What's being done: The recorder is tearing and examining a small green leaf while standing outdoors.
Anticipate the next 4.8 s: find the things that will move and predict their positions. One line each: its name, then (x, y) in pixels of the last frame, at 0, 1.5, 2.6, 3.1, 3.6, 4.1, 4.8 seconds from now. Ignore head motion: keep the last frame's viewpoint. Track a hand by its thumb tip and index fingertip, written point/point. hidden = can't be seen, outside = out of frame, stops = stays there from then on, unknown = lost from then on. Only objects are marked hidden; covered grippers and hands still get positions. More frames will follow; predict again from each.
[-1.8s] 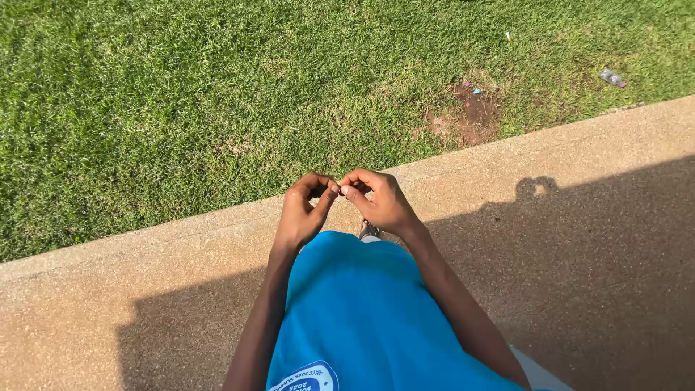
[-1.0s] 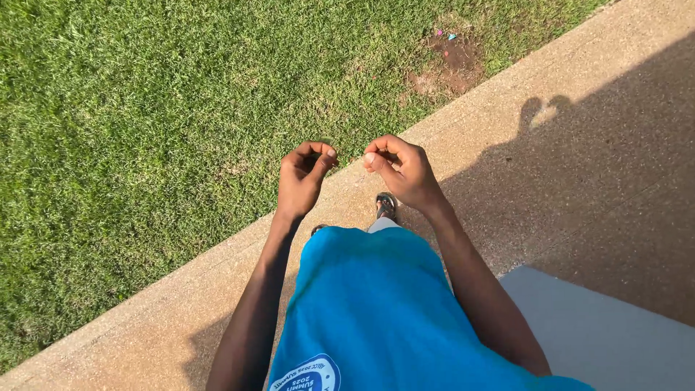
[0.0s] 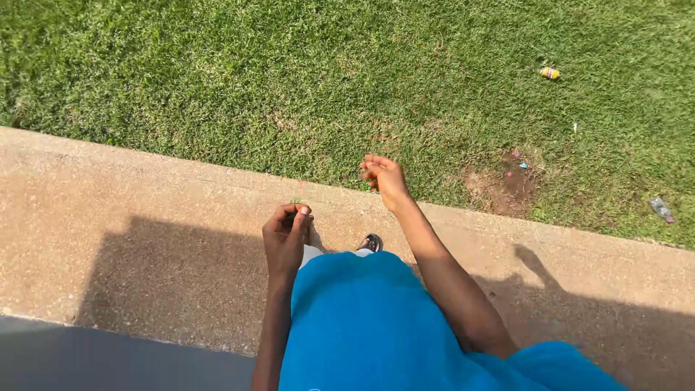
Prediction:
small green leaf: (309, 216) (365, 218) (316, 203) (327, 190) (351, 206) (347, 211) (366, 211)
left hand: (304, 211)/(306, 209) (362, 213)/(361, 213) (311, 196)/(314, 197) (323, 187)/(327, 192) (347, 204)/(348, 204) (340, 206)/(349, 206) (360, 210)/(361, 212)
right hand: (369, 164)/(363, 156) (370, 219)/(371, 217) (374, 160)/(370, 157) (331, 198)/(332, 192) (355, 211)/(357, 206) (355, 211)/(357, 207) (369, 216)/(371, 212)

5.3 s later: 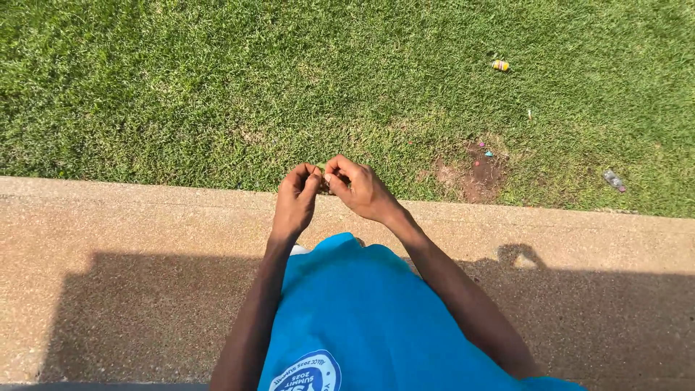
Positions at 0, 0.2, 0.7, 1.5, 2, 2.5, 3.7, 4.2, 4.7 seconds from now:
small green leaf: (323, 176) (315, 146) (287, 158) (285, 145) (286, 169) (303, 180) (189, 187) (162, 188) (188, 171)
left hand: (317, 174)/(321, 179) (309, 138)/(316, 148) (284, 143)/(289, 147) (258, 138)/(288, 129) (249, 172)/(280, 150) (297, 196)/(296, 189) (178, 202)/(189, 204) (147, 203)/(155, 211) (173, 196)/(181, 203)
right hand: (327, 179)/(329, 175) (325, 149)/(326, 147) (328, 138)/(326, 129) (291, 152)/(294, 146) (295, 170)/(295, 175) (310, 193)/(308, 188) (197, 203)/(202, 186) (163, 210)/(161, 200) (191, 191)/(186, 190)

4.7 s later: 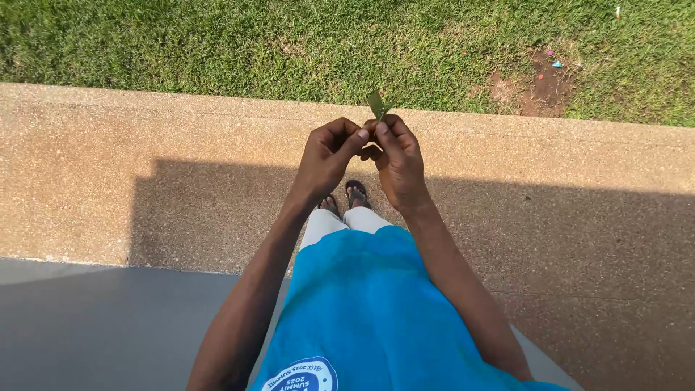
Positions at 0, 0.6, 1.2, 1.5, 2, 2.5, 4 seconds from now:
small green leaf: (376, 105) (316, 54) (284, 106) (198, 56) (192, 137) (148, 166) (166, 182)
left hand: (364, 133)/(366, 141) (287, 108)/(241, 86) (242, 109)/(193, 91) (270, 155)/(234, 152) (130, 118)/(79, 121) (209, 177)/(188, 185) (189, 189)/(180, 177)
right hand: (381, 127)/(372, 127) (328, 72)/(327, 67) (292, 114)/(295, 109) (219, 64)/(224, 62) (206, 149)/(210, 146) (169, 158)/(168, 153) (187, 174)/(186, 168)

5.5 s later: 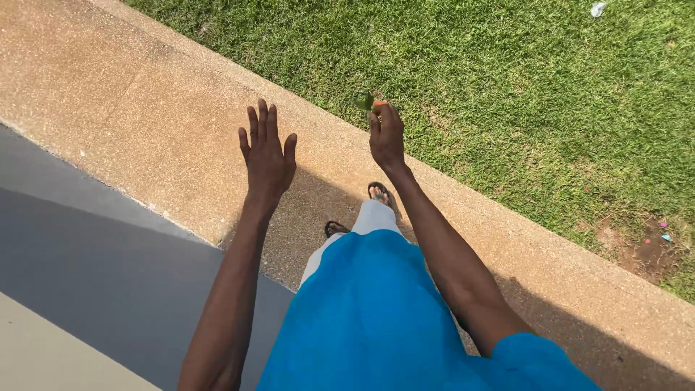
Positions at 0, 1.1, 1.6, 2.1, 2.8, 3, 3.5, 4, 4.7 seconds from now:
small green leaf: (367, 103) (435, 153) (535, 208) (492, 166) (520, 173) (514, 175) (520, 185) (502, 228) (528, 313)
left hand: (292, 135)/(271, 106) (395, 202)/(399, 176) (486, 176)/(496, 152) (450, 203)/(464, 183) (423, 173)/(424, 146) (398, 188)/(403, 168) (376, 205)/(383, 183) (488, 246)/(504, 218) (557, 292)/(578, 271)
right hand: (372, 113)/(374, 109) (444, 165)/(448, 166) (530, 223)/(530, 223) (502, 178)/(505, 174) (518, 186)/(513, 190) (512, 188)/(506, 191) (521, 198)/(518, 202) (502, 242)/(503, 244) (525, 329)/(525, 328)

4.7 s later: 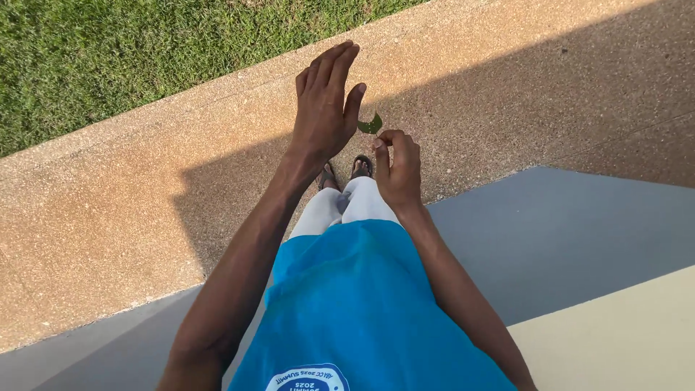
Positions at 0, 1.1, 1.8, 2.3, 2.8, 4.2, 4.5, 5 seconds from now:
small green leaf: (370, 125) (414, 24) (414, 92) (435, 89) (454, 76) (539, 2) outside outside
left hand: (361, 87)/(353, 48) (370, 106)/(359, 71) (394, 62)/(394, 26) (422, 98)/(422, 83) (444, 79)/(447, 72) (539, 19)/(533, 16) outside outside
right hand: (378, 143)/(381, 140) (421, 47)/(423, 53) (416, 115)/(418, 118) (440, 113)/(441, 112) (454, 95)/(457, 95) (556, 12)/(551, 13) (594, 3)/outside outside

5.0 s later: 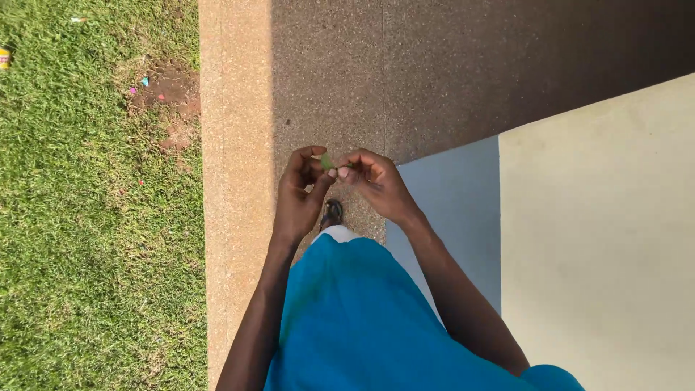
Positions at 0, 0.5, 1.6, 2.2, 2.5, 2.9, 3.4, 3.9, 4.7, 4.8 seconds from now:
small green leaf: (328, 163) (349, 83) (357, 32) (408, 12) (415, 9) outside outside outside outside outside
left hand: (333, 173)/(324, 151) (352, 96)/(345, 72) (355, 36)/(356, 24) (395, 25)/(402, 14) (410, 17)/(412, 10) outside outside outside outside outside
right hand: (343, 175)/(338, 170) (363, 88)/(358, 88) (363, 51)/(362, 51) (417, 25)/(412, 27) (421, 24)/(417, 25) outside outside outside outside outside

